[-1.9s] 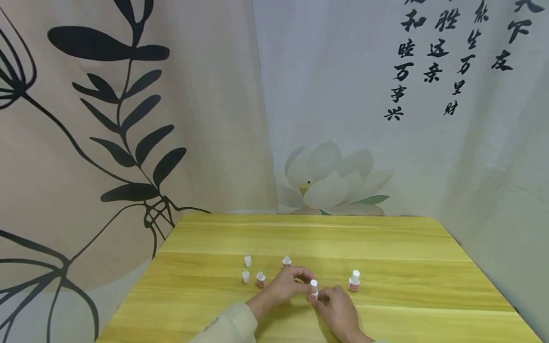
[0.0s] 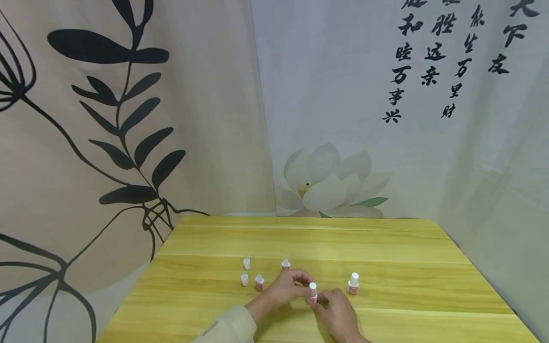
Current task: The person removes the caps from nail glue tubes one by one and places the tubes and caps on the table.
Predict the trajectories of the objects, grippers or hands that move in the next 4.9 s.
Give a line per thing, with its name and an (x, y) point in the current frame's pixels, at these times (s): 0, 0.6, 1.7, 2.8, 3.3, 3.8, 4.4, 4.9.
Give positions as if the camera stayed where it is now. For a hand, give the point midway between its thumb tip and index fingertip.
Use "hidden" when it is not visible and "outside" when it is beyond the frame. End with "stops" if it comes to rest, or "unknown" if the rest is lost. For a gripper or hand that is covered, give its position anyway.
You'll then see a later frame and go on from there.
white brush cap: (313, 289) (313, 288) (312, 289) (313, 288) (313, 288) (312, 283) (312, 278) (309, 274)
left hand: (310, 289) (310, 288) (309, 289) (309, 289) (310, 288) (309, 283) (308, 278) (306, 273)

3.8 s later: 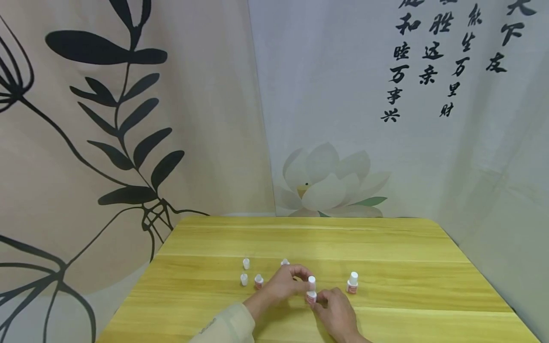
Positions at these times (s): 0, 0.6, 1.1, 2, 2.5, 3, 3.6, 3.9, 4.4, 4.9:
white brush cap: (311, 283) (311, 278) (308, 274) (304, 269) stops
left hand: (308, 283) (307, 277) (305, 273) (302, 268) stops

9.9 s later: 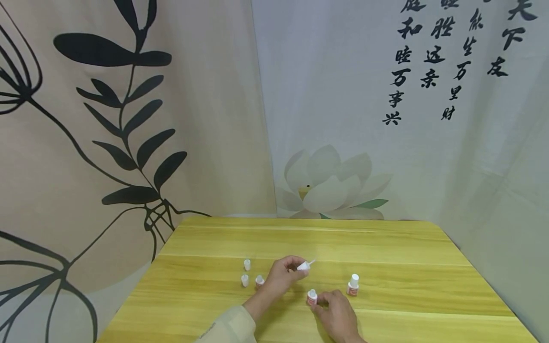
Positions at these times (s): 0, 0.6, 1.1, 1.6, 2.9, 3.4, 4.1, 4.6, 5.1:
white brush cap: (305, 267) (305, 266) (305, 265) (304, 264) (304, 265) (303, 267) (300, 269) (299, 273) (297, 278)
left hand: (302, 267) (303, 265) (302, 264) (302, 265) (302, 267) (301, 269) (298, 271) (298, 275) (295, 280)

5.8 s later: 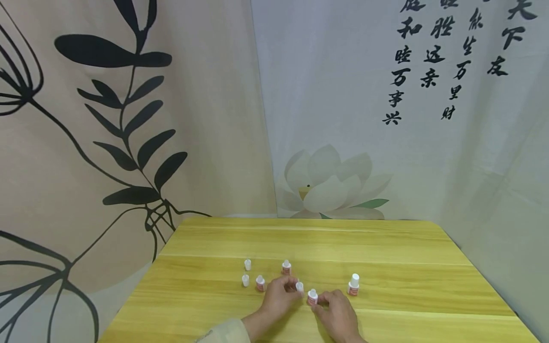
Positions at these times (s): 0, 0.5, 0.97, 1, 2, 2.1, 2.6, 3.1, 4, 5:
left hand: (296, 290) (296, 293) (296, 298) (296, 298) (295, 300) (295, 300) (292, 296) (290, 282) (338, 266) (349, 286)
right hand: (306, 304) (307, 304) (307, 303) (307, 303) (306, 302) (307, 302) (309, 306) (324, 298) (360, 257) (354, 269)

